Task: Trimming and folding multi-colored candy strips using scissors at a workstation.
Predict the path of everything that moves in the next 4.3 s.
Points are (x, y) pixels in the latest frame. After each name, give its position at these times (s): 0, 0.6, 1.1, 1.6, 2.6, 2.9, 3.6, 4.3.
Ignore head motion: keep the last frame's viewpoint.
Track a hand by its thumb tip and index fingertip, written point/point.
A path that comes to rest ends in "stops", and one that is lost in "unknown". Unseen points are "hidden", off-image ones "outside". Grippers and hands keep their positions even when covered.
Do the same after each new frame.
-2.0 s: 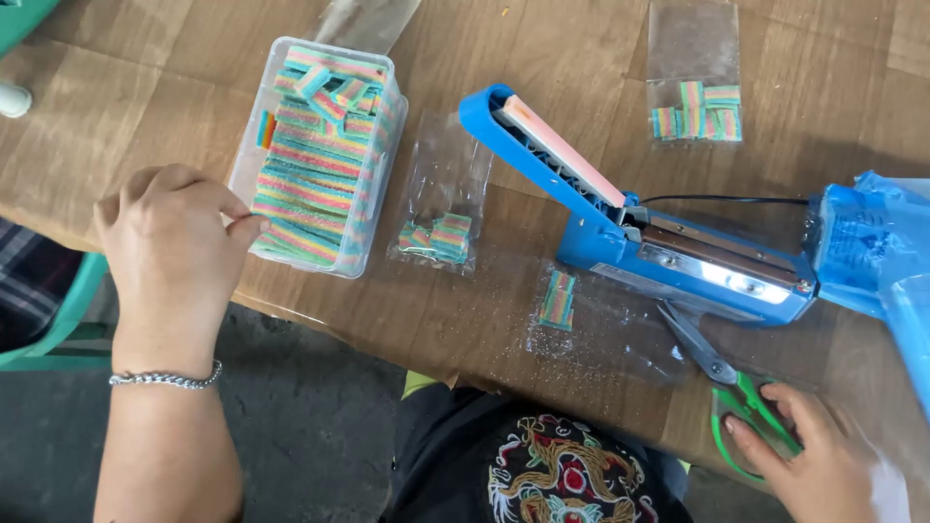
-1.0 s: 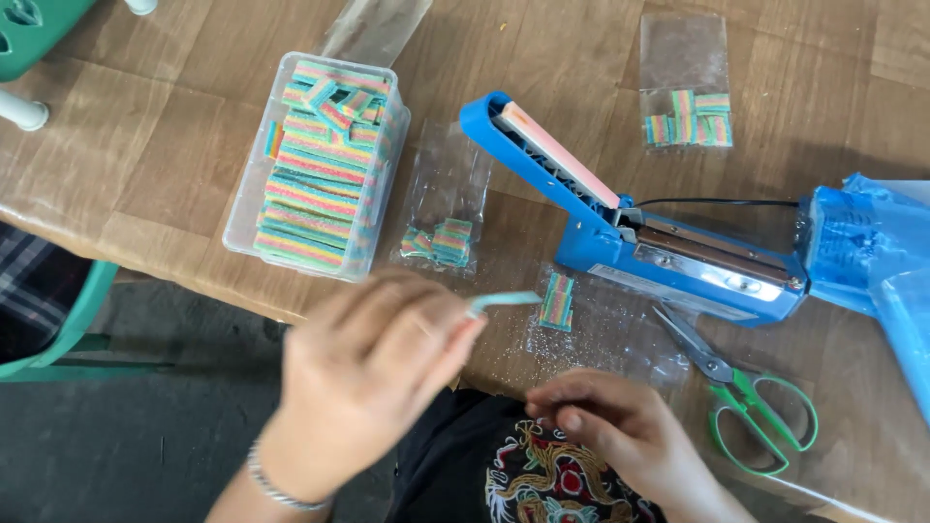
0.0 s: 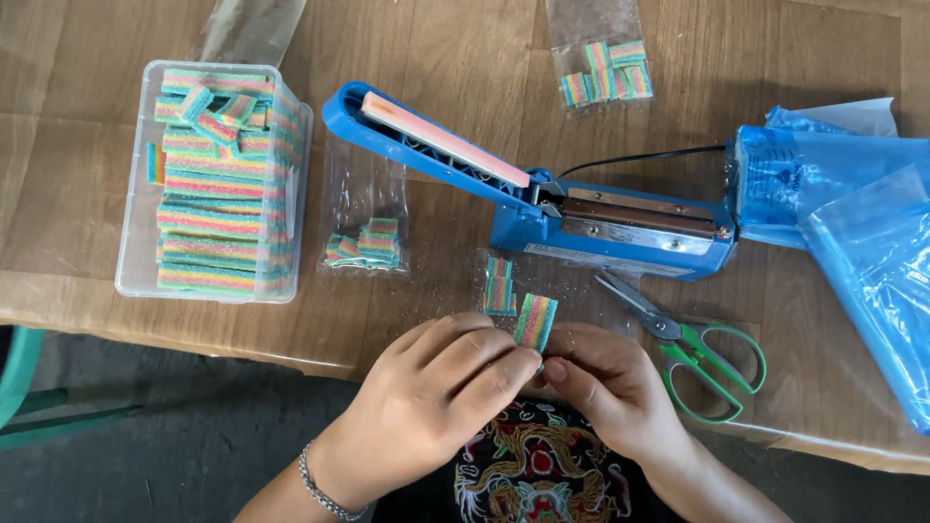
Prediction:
rainbow candy strip: (533, 325) (536, 324) (527, 330) (533, 348) (529, 327) (535, 341) (540, 351) (541, 350)
left hand: (526, 367)/(532, 357) (525, 354)/(514, 320) (523, 371)/(522, 315) (526, 362)/(525, 333) (509, 349)/(506, 299) (526, 358)/(543, 330) (541, 369)/(537, 331) (535, 363)/(534, 331)
right hand: (549, 365)/(521, 356) (540, 362)/(517, 342) (535, 365)/(529, 379) (544, 361)/(519, 354) (543, 361)/(531, 349) (540, 366)/(541, 346) (562, 362)/(565, 338) (556, 361)/(549, 339)

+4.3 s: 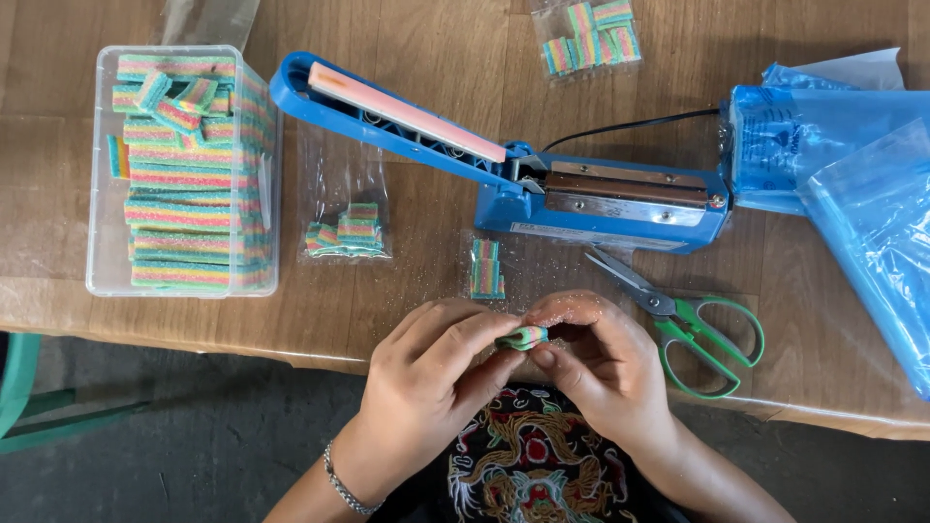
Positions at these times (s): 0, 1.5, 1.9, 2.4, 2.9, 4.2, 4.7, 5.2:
left hand: (518, 350)/(515, 318) (519, 351)/(512, 312) (525, 354)/(510, 335) (526, 348)/(521, 327) (528, 347)/(534, 344) (508, 354)/(496, 301) (522, 347)/(506, 327) (515, 344)/(503, 323)
right hand: (541, 348)/(534, 324) (550, 352)/(538, 328) (549, 350)/(544, 330) (563, 345)/(547, 325) (555, 349)/(537, 328) (544, 347)/(534, 324) (548, 353)/(545, 327) (547, 355)/(535, 330)

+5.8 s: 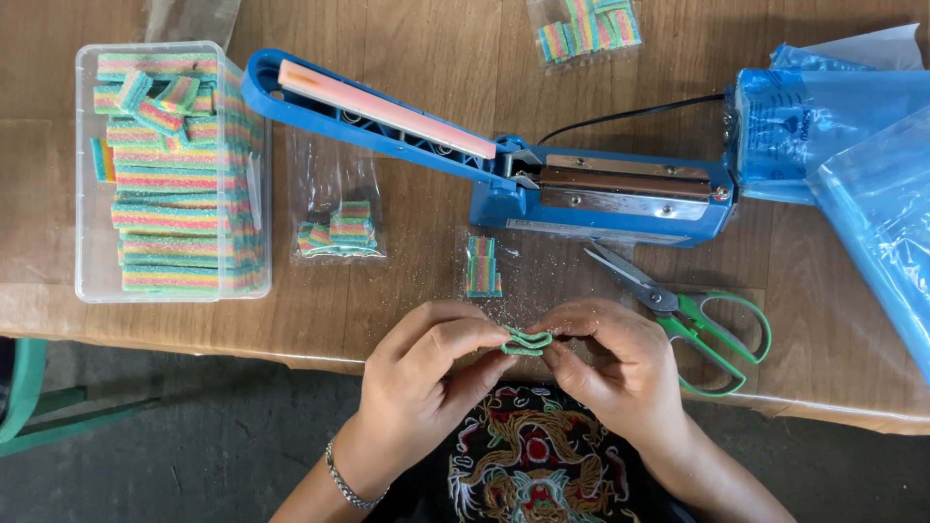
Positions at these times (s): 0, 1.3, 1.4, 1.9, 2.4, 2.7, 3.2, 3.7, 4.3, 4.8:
rainbow candy strip: (526, 341) (519, 337) (520, 332) (517, 334) (516, 333) (517, 338) (525, 349) (524, 353) (528, 353) (519, 359)
left hand: (510, 354)/(502, 334) (525, 361)/(518, 343) (520, 362)/(521, 335) (516, 358)/(517, 344) (517, 340)/(510, 336) (516, 344)/(513, 312) (511, 359)/(505, 325) (519, 366)/(502, 334) (524, 378)/(511, 333) (519, 373)/(513, 345)
right hand: (548, 346)/(536, 336) (543, 348)/(529, 333) (544, 341)/(534, 332) (535, 343)/(532, 329) (536, 349)/(527, 329) (528, 354)/(534, 331) (536, 370)/(537, 341) (539, 364)/(531, 339) (545, 363)/(537, 340) (535, 369)/(530, 349)

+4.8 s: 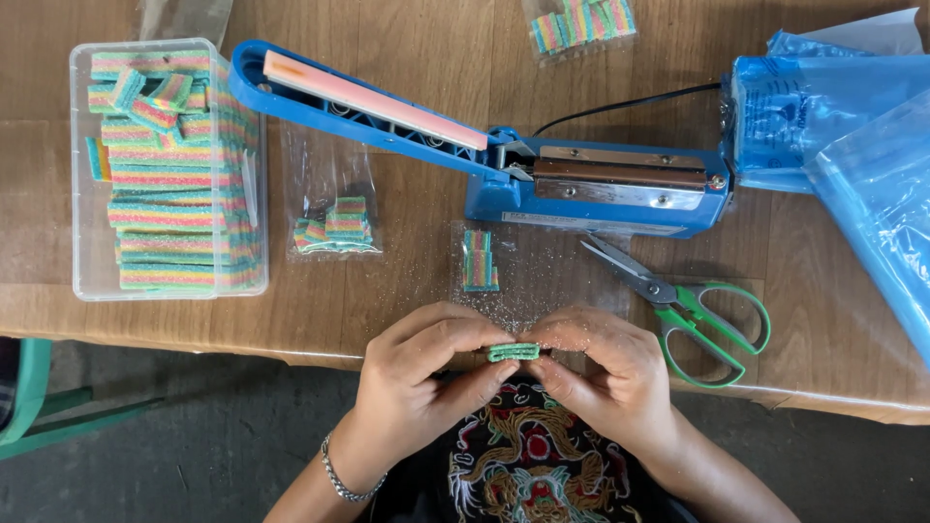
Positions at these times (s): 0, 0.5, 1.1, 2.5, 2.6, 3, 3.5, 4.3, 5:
green-handled scissors: (673, 299) (673, 299) (673, 304) (531, 410) (526, 412) (514, 404) (521, 396) (532, 395) (587, 315)
rainbow candy strip: (513, 352) (465, 333) (416, 293) (430, 273) (431, 276) (436, 287) (438, 291) (439, 296) (483, 338)
left hand: (513, 365)/(506, 337) (460, 343)/(467, 326) (399, 299)/(423, 297) (420, 279)/(436, 269) (418, 282)/(430, 269) (420, 297)/(436, 274) (422, 302)/(439, 282) (424, 307)/(442, 289) (489, 343)/(472, 328)
right hand: (530, 362)/(525, 342) (587, 342)/(596, 312) (669, 376)/(697, 313) (582, 457)/(546, 458) (579, 463)/(545, 462) (562, 458)/(523, 436) (552, 437)/(532, 429) (549, 430)/(544, 439) (539, 350)/(542, 295)

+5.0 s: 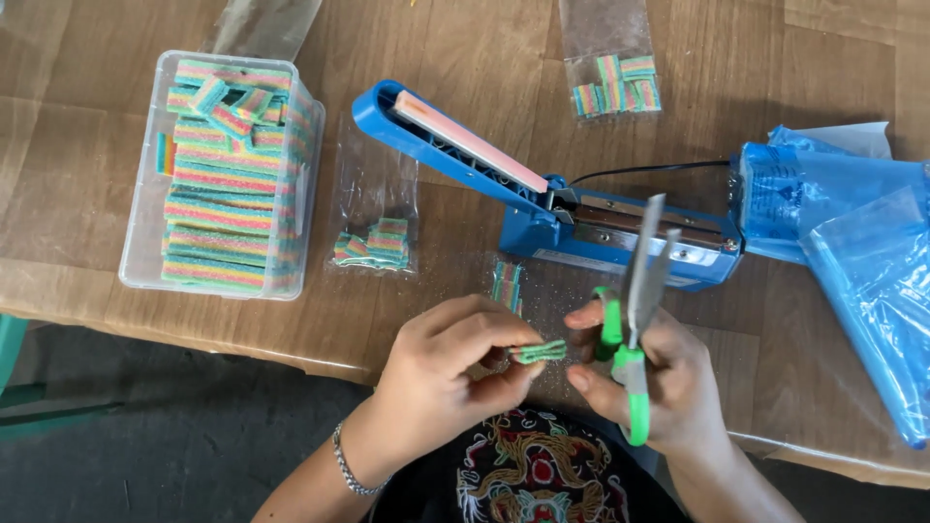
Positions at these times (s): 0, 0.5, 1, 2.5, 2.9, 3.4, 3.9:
green-handled scissors: (629, 341) (632, 310) (635, 313) (639, 428) (634, 426) (633, 429) (732, 377)
rainbow candy strip: (539, 352) (547, 328) (540, 319) (541, 362) (540, 361) (541, 367) (450, 282)
left hand: (542, 357)/(532, 341) (555, 381)/(545, 311) (537, 337)/(535, 315) (531, 374)/(531, 361) (532, 372)/(529, 362) (530, 373)/(527, 362) (445, 293)/(442, 286)
right hand: (573, 372)/(579, 322) (566, 345)/(570, 320) (566, 358)/(558, 332) (665, 456)/(635, 471) (645, 453)/(637, 472) (660, 470)/(654, 470) (709, 401)/(713, 404)

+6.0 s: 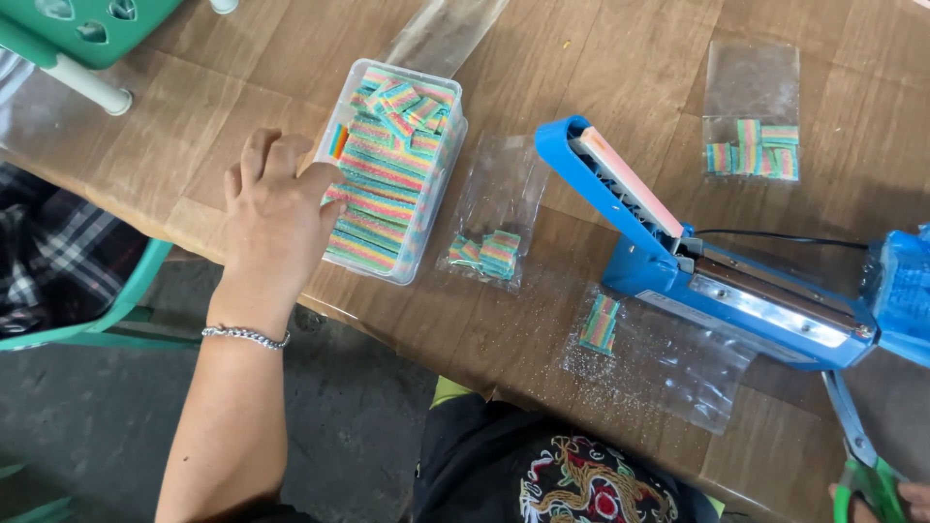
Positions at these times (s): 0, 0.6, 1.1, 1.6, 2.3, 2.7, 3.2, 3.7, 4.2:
green-handled scissors: hidden (862, 457) (904, 457) stops
rainbow candy strip: (372, 206) (418, 245) (716, 393) (684, 392) (705, 392) (701, 392) (701, 393) (703, 403) (696, 417)
left hand: (336, 207)/(332, 181) (392, 247)/(388, 246) (711, 403)/(718, 392) (689, 452)/(696, 437) (689, 427)/(671, 402) (686, 425)/(663, 403) (683, 421)/(662, 404) (689, 427)/(674, 393) (684, 430)/(667, 423)

